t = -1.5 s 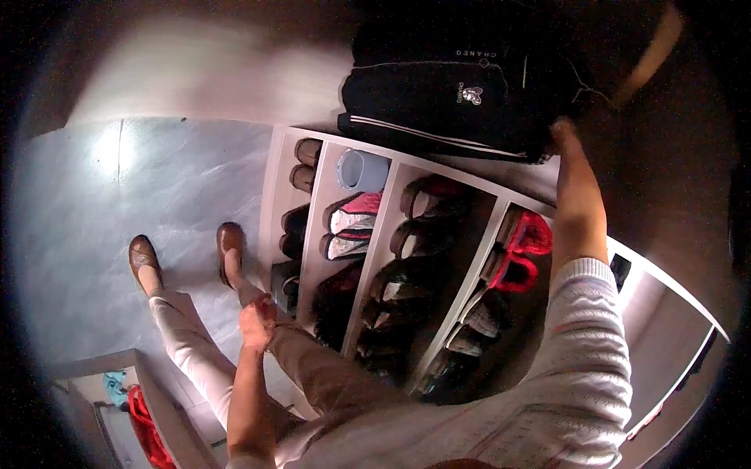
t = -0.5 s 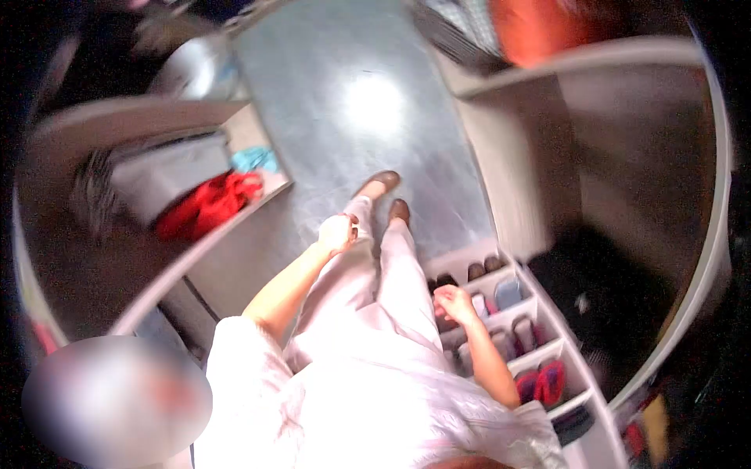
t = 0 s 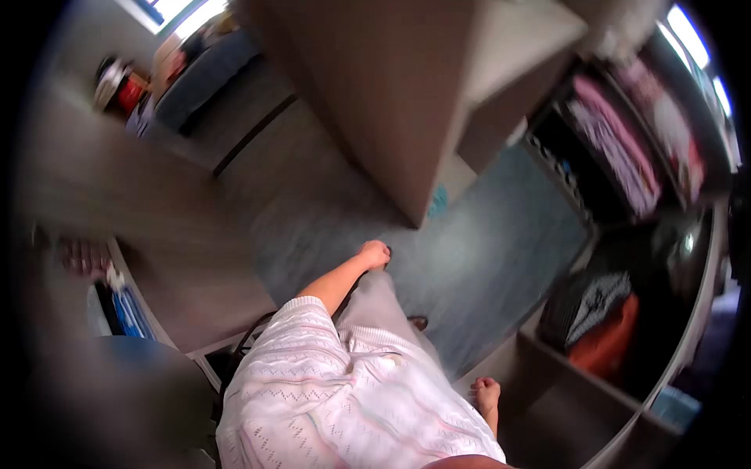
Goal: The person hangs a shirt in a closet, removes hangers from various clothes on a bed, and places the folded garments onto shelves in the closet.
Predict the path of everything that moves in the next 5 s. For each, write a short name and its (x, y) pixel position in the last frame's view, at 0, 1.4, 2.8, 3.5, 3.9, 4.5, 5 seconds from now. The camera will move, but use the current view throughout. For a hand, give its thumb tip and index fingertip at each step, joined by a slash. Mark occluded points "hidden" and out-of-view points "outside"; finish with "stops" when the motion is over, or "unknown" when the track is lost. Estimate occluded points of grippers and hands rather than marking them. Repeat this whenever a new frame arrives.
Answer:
black trousers on a light blue hanger: hidden (199, 47) (199, 47) (204, 50) (207, 51) (187, 34) (182, 40)
left hand: (385, 259)/(385, 256) (218, 198)/(220, 198) (180, 92)/(181, 94) (194, 62)/(195, 65) (195, 61)/(196, 64) (177, 30)/(177, 32) (165, 28)/(167, 28)
right hand: (478, 379)/(476, 380) (230, 115)/(233, 118) (213, 32)/(215, 33) (214, 20)/(215, 19) (212, 23)/(213, 23) (188, 21)/(189, 21) (201, 28)/(201, 27)

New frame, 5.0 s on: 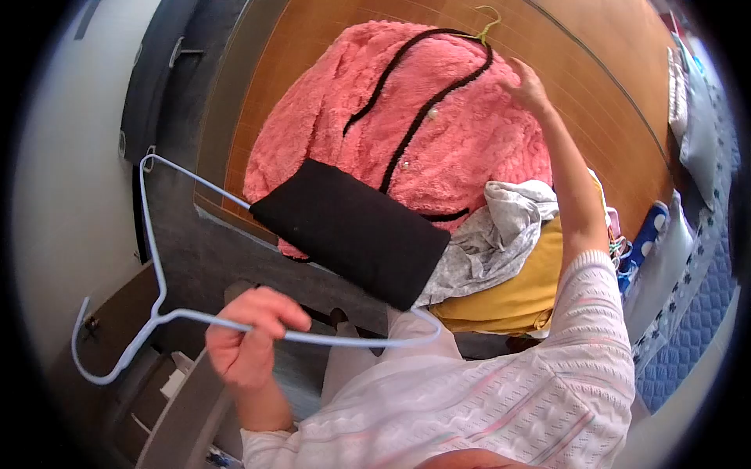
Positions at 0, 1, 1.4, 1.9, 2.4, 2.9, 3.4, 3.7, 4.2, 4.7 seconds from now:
black trousers on a light blue hanger: (350, 232) (267, 375) (244, 434) (252, 450) (263, 457) (272, 455) (268, 467) outside outside outside
fluffy pink jacket on a green hanger: (405, 129) (348, 196) (197, 434) (210, 406) (233, 407) (236, 409) (229, 411) (234, 433) (237, 424) (235, 427)
left hand: (265, 328)/(277, 330) (211, 449)/(218, 438) outside/(238, 466) (236, 463)/(234, 457) (259, 466)/(256, 461) (279, 466)/(277, 461) outside outside outside outside
right hand: (500, 76)/(511, 56) (560, 143)/(548, 130) unknown

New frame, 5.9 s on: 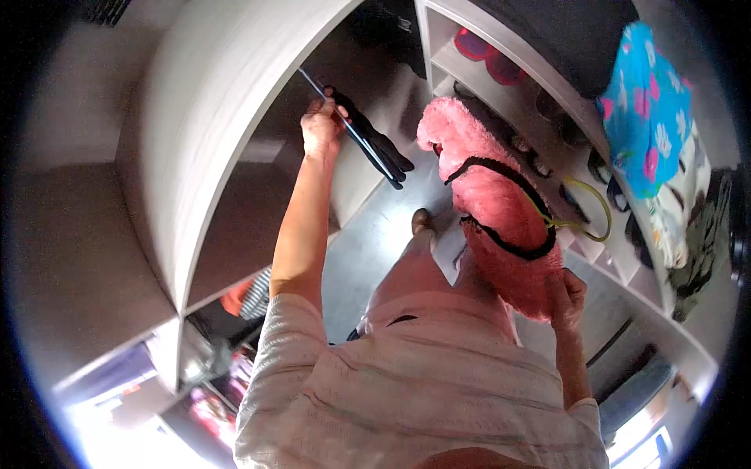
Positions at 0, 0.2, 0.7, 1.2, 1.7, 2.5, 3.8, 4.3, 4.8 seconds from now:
black trousers on a light blue hanger: (370, 141) (365, 108) (376, 63) (384, 51) (391, 32) (393, 39) stops
fluffy pink jacket on a green hanger: (495, 209) (491, 213) (485, 211) (470, 196) (474, 191) (493, 187) (457, 222) (440, 187) (435, 174)
left hand: (330, 100)/(333, 93) (323, 64)/(327, 60) (323, 0)/outside outside outside (432, 139)/(440, 127) (458, 181)/(463, 171) (382, 138)/(393, 132) (359, 104)/(354, 100)
right hand: (552, 277)/(548, 287) (539, 284)/(536, 295) (515, 272)/(513, 283) (502, 262)/(495, 270) (506, 255)/(501, 268) (540, 251)/(534, 259) (520, 234)/(523, 236) (488, 252)/(494, 235) (492, 253)/(496, 243)

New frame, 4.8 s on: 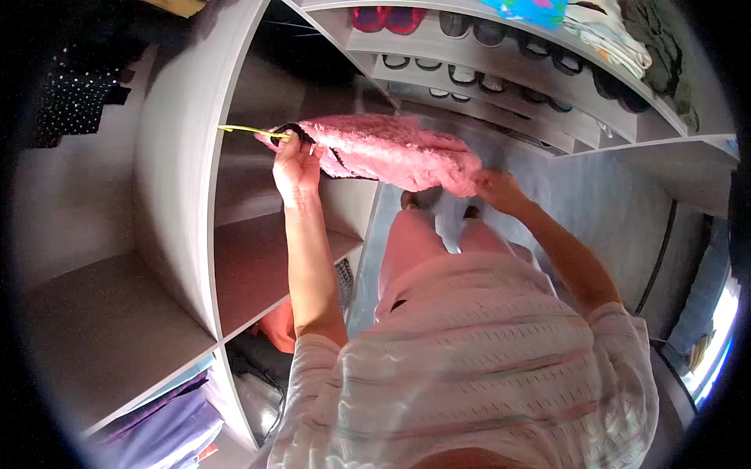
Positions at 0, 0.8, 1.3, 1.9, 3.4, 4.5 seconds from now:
fluffy pink jacket on a green hanger: (381, 150) (310, 96) (304, 76) (306, 83) (309, 72) (312, 68)
left hand: (292, 133)/(287, 131) (238, 84)/(242, 77) (229, 56)/(231, 51) (221, 47)/(227, 41) (231, 46)/(237, 42) (245, 36)/(252, 33)
right hand: (474, 187)/(474, 177) (485, 225)/(481, 223) (488, 232)/(487, 232) (487, 235)/(486, 238) (478, 228)/(478, 230) (478, 230)/(479, 232)

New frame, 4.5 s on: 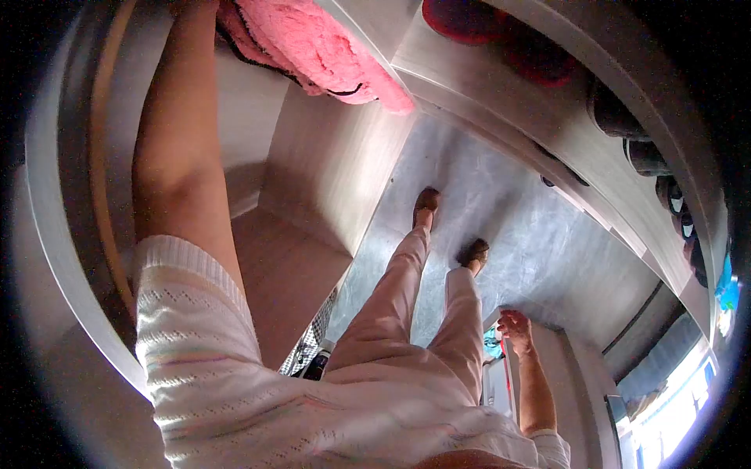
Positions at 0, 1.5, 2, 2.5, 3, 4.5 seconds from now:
left hand: outside (625, 294)/(623, 286) (662, 324)/(661, 319) (679, 330)/(678, 326) (670, 385)/(669, 382) (640, 420)/(641, 419)
right hand: (504, 317)/(502, 314) (588, 389)/(586, 385) (609, 400)/(608, 398) (640, 403)/(639, 400) (628, 413)/(628, 411) (599, 443)/(593, 446)

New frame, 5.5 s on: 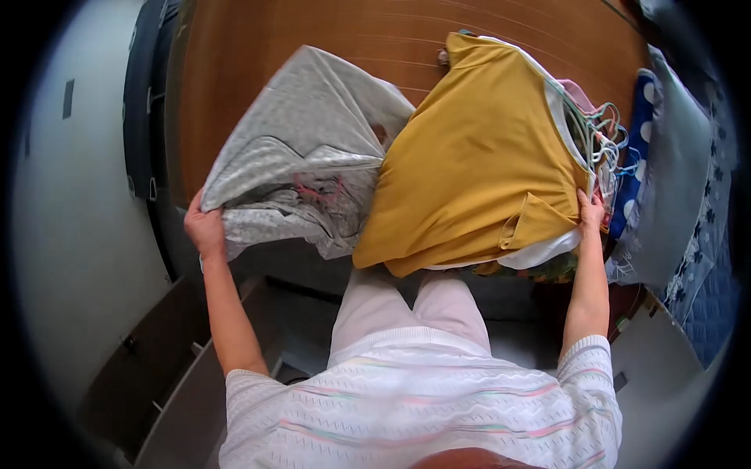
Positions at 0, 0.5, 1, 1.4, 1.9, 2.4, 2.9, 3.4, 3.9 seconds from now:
light grey patterned shirt on a pink hanger: (307, 158) (270, 180) (256, 173) (227, 196) (220, 262) (216, 346) (250, 364) (266, 371) (265, 391)
left hand: (219, 197)/(207, 184) (195, 214)/(183, 201) (201, 212)/(194, 202) (189, 228)/(188, 217) (202, 306)/(195, 294) (223, 376)/(221, 376) (230, 402)/(233, 403) (252, 414)/(255, 416) (262, 437)/(265, 438)
right hand: (578, 189)/(585, 188) (408, 202)/(407, 191) (273, 219)/(276, 214) (193, 210)/(191, 201) (156, 297)/(152, 286) (169, 384)/(166, 379) (215, 361)/(214, 356) (216, 386)/(213, 385) (233, 412)/(235, 404)

